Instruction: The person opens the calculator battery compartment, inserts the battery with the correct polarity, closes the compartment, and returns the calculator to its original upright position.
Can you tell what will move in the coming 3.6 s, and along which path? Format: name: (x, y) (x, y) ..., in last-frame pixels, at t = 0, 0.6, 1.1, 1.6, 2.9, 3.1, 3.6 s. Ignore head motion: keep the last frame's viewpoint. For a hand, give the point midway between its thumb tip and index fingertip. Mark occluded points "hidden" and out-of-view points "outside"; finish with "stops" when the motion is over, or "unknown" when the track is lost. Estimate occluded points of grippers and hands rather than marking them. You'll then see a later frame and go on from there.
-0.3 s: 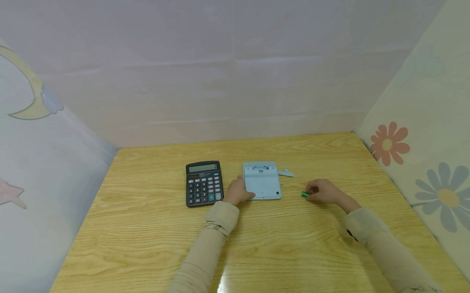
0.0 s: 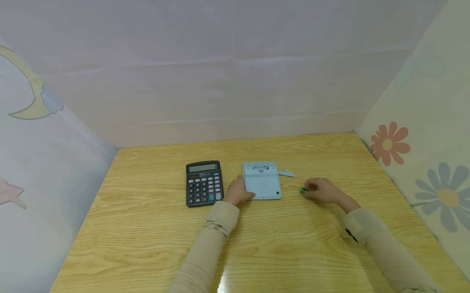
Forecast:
green and yellow battery: (306, 191) (302, 186) (294, 181) (289, 174) (266, 163) stops
right hand: (310, 194) (305, 189) (297, 185) (289, 179) (267, 167) stops

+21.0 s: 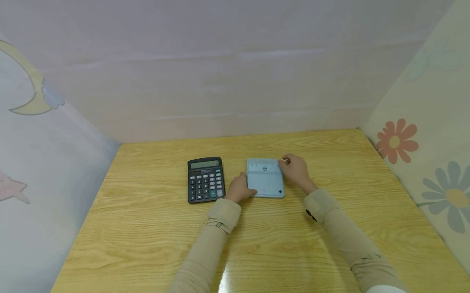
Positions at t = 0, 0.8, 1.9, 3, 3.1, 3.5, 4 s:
left hand: (256, 185) (257, 186) (262, 177) (272, 169) (271, 169) (270, 169) (268, 168)

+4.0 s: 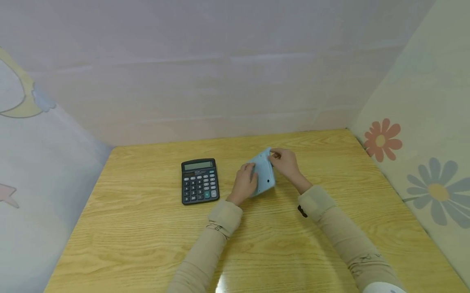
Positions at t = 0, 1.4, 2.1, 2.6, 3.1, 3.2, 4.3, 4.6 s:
light blue calculator: (261, 173) (255, 171) (250, 170) (246, 170) stops
left hand: (261, 168) (254, 165) (249, 164) (247, 162) (244, 161) (244, 160) (241, 162) (240, 163)
right hand: (274, 153) (264, 152) (257, 153) (254, 154) (252, 160) (252, 162) (255, 170) (254, 171)

